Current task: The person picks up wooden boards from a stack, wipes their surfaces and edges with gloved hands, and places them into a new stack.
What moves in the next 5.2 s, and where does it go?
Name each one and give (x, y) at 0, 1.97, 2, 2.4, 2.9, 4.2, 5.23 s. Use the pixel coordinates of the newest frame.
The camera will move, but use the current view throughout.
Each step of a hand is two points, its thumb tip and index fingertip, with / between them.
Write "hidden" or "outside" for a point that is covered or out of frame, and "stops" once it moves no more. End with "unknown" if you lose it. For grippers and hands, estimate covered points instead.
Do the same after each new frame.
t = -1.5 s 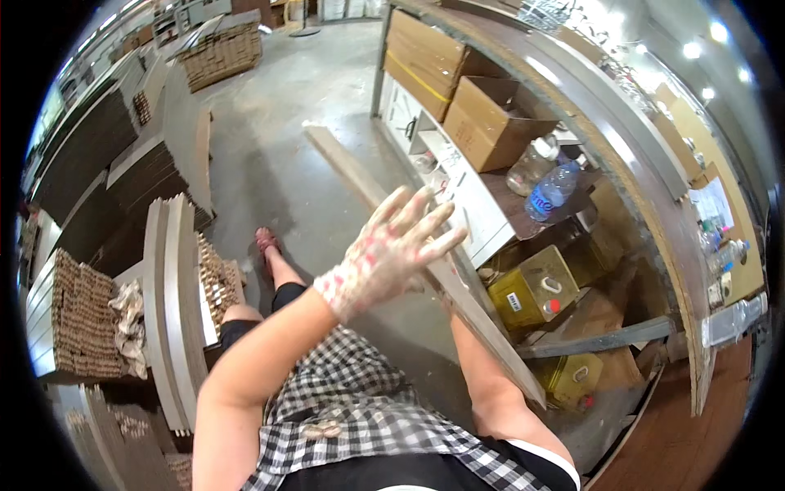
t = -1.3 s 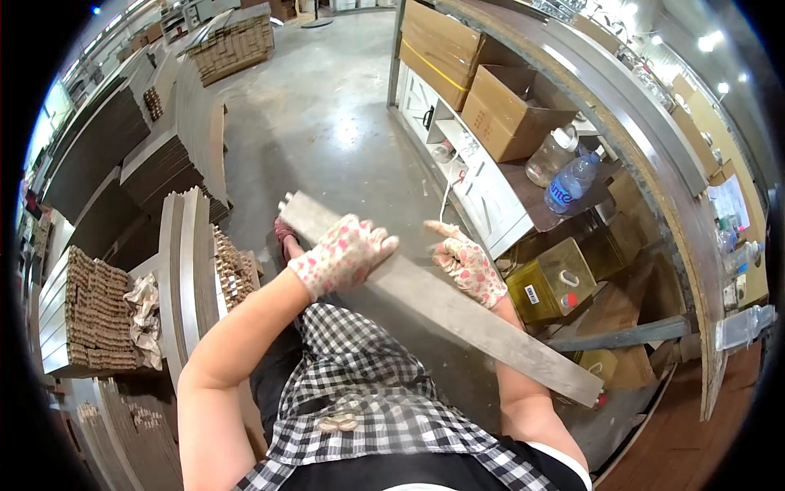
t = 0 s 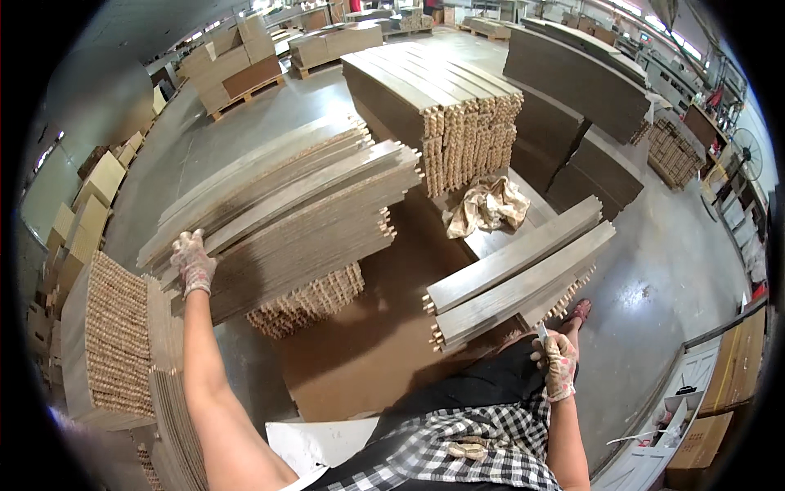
small metal scraper blade: (541, 331) hidden hidden (604, 191) (603, 220) (618, 294) (575, 246)
grey wooden board with dowels: (285, 199) (315, 185) stops
grey wooden board with dowels: (530, 282) (544, 287) (544, 284) (530, 238) (524, 245) (527, 268) (539, 261)
bundle of grey wooden boards: (530, 295) (536, 302) (536, 301) (520, 256) (513, 265) (514, 288) (538, 283)
left hand: (214, 260)/(196, 233) (428, 364)/(411, 353) (425, 370)/(406, 355) (396, 308)/(385, 322) (397, 293)/(422, 304) (394, 263)/(411, 268) (455, 288)/(444, 251)
right hand: (551, 334)/(542, 338) (616, 229)/(621, 235) (619, 227)/(624, 232) (600, 194)/(603, 197) (597, 219)/(594, 217) (628, 288)/(623, 285) (567, 255)/(569, 255)

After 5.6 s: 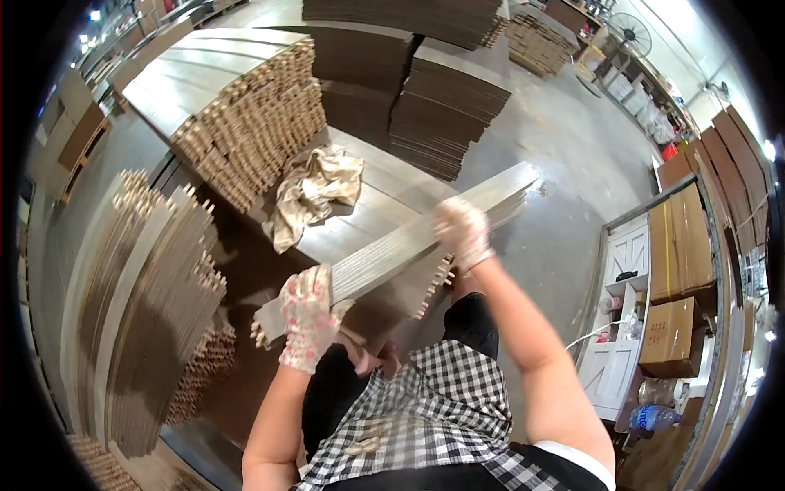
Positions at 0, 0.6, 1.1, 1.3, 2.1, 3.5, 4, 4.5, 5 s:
small metal scraper blade: (490, 188) (548, 168) (533, 240) (410, 224) (543, 166) (236, 341) (523, 174) (486, 220) (433, 279)
grey wooden board with dowels: (402, 245) (441, 224) (416, 236) (413, 235) (432, 227) (379, 258) (390, 243) (345, 255) (128, 300)
left hand: (343, 304)/(325, 263) (333, 304)/(318, 263) (341, 297)/(340, 276) (338, 294)/(334, 266) (337, 303)/(334, 280) (223, 370)/(209, 362) (363, 282)/(348, 253) (316, 308)/(293, 264) (111, 388)/(91, 366)
right hand: (443, 215)/(441, 217) (546, 172)/(549, 178) (524, 233)/(525, 234) (430, 241)/(426, 239) (536, 168)/(537, 169) (262, 349)/(256, 344) (523, 181)/(526, 182) (500, 281)/(499, 282) (435, 286)/(434, 285)

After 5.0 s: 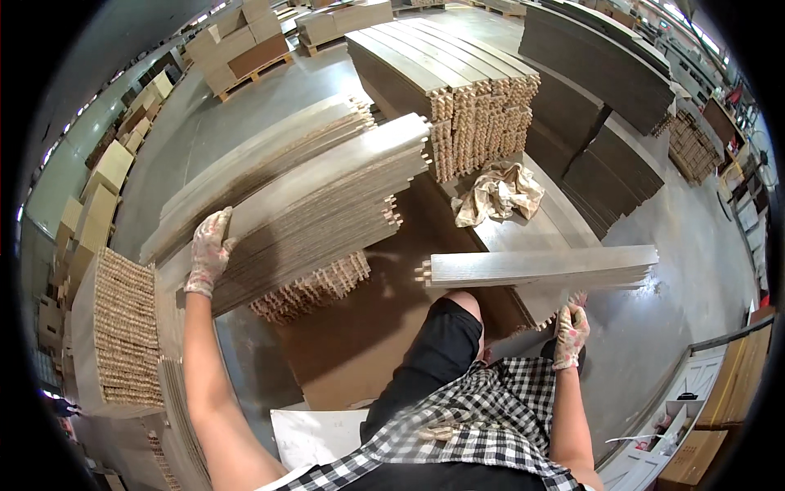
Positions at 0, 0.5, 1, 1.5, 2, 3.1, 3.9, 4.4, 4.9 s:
small metal scraper blade: (565, 301) (626, 275) (665, 255) (459, 246) (497, 253) (662, 269) hidden hidden (522, 253)
grey wooden board with dowels: (292, 190) (274, 181) stops
grey wooden board with dowels: (542, 264) (552, 264) (562, 270) (545, 266) (563, 259) (573, 263) (566, 271) (551, 267) (536, 269)
left hand: (232, 240)/(228, 210) (426, 274)/(420, 238) (448, 288)/(442, 253) (385, 273)/(377, 248) (459, 280)/(457, 248) (456, 285)/(476, 258) (468, 295)/(479, 258) (440, 296)/(442, 251) (430, 296)/(405, 251)
right hand: (565, 306)/(563, 307) (503, 264)/(504, 269) (663, 261)/(663, 264) (471, 269)/(470, 265) (507, 272)/(508, 270) (659, 270)/(660, 268) (649, 252)/(649, 254) (582, 264)/(583, 262) (514, 269)/(514, 266)

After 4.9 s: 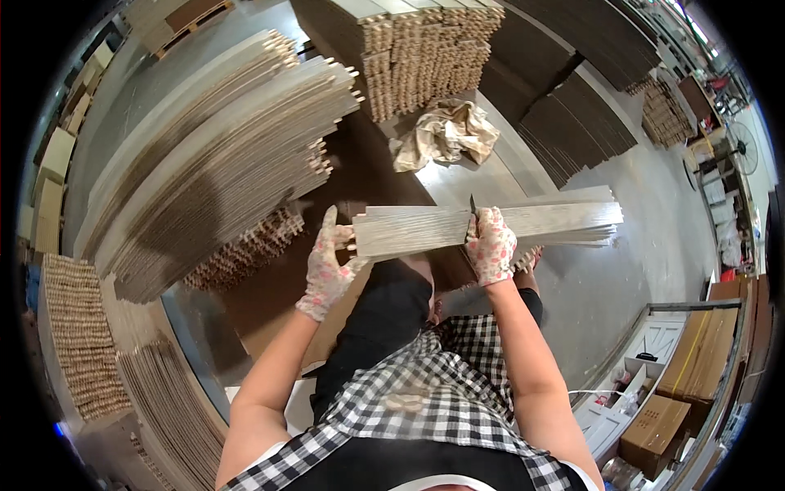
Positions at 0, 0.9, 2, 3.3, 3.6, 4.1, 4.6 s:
small metal scraper blade: (472, 205) (618, 220) (528, 222) hidden (397, 277) (477, 280) (501, 223)
grey wooden board with dowels: (488, 223) (494, 222) (208, 144) (194, 140) stops
grey wooden board with dowels: (489, 209) (489, 209) (489, 209) (489, 209) (482, 216) (482, 211) (449, 164)
left hand: (365, 257)/(332, 208) (475, 245)/(479, 203) (187, 186)/(179, 165) (282, 244)/(274, 214) (366, 231)/(355, 196) (407, 217)/(418, 202) (412, 211)/(409, 182)
right hand: (462, 224)/(462, 220) (619, 222)/(619, 226) (528, 236)/(527, 239) (328, 261)/(323, 254) (402, 292)/(404, 284) (480, 294)/(480, 287) (504, 236)/(505, 231)

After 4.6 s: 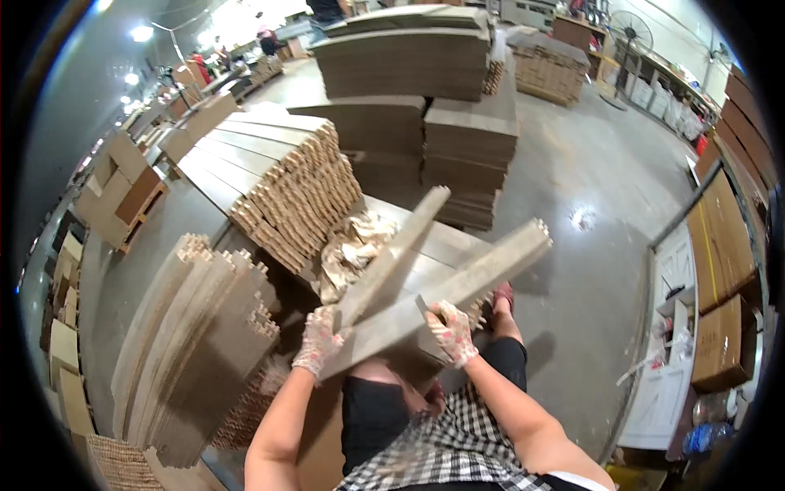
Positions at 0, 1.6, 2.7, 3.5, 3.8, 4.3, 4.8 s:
small metal scraper blade: (421, 304) (413, 295) hidden (335, 327) (416, 301) (538, 252) (460, 287)
grey wooden board with dowels: (386, 264) (447, 285) (408, 304) (404, 305) (438, 300) (386, 298) (173, 327)
left hand: (350, 331)/(337, 310) (360, 353)/(352, 316) (288, 376)/(273, 358) (311, 366)/(296, 347) (407, 334)/(387, 298) (362, 337)/(342, 304) (158, 379)/(148, 361)
right hand: (429, 313)/(430, 308) (433, 303)/(427, 298) (340, 356)/(338, 355) (354, 341)/(349, 335) (511, 235)/(510, 231) (540, 262)/(539, 262) (466, 298)/(465, 296)

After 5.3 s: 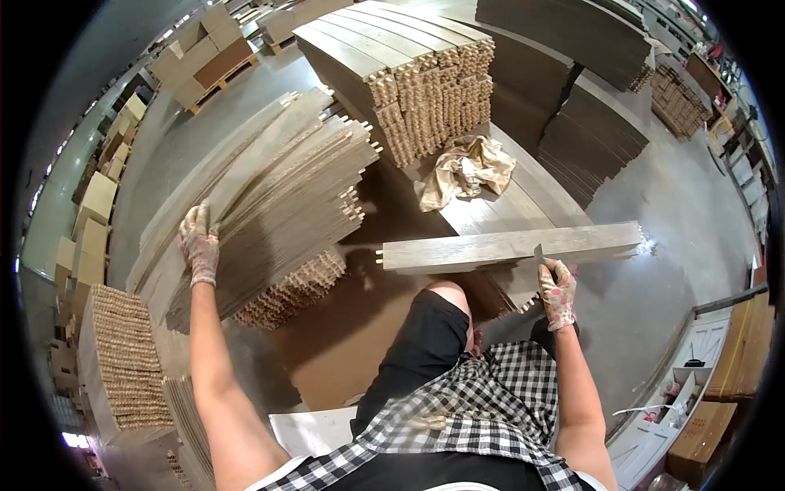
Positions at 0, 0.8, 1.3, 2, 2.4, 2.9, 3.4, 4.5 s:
small metal scraper blade: (538, 253) (445, 241) (637, 219) (354, 304) (507, 301) (508, 279) (523, 250) (643, 218)
grey wooden board with dowels: (243, 169) (225, 185) stops
grey wooden board with dowels: (513, 247) (524, 244) (531, 249) (516, 246) (527, 247) (522, 278) (541, 242) (522, 248)
left hand: (214, 225)/(203, 202) (407, 271)/(413, 236) (408, 274)/(406, 238) (322, 276)/(318, 259) (440, 265)/(449, 226) (436, 274)/(452, 265) (436, 264)/(456, 233) (441, 268)/(448, 224)
right hand: (542, 267)/(541, 264) (459, 266)/(459, 255) (638, 228)/(638, 231) (372, 316)/(373, 313) (509, 304)/(508, 300) (510, 292)/(504, 289) (525, 263)/(523, 261) (640, 228)/(642, 232)

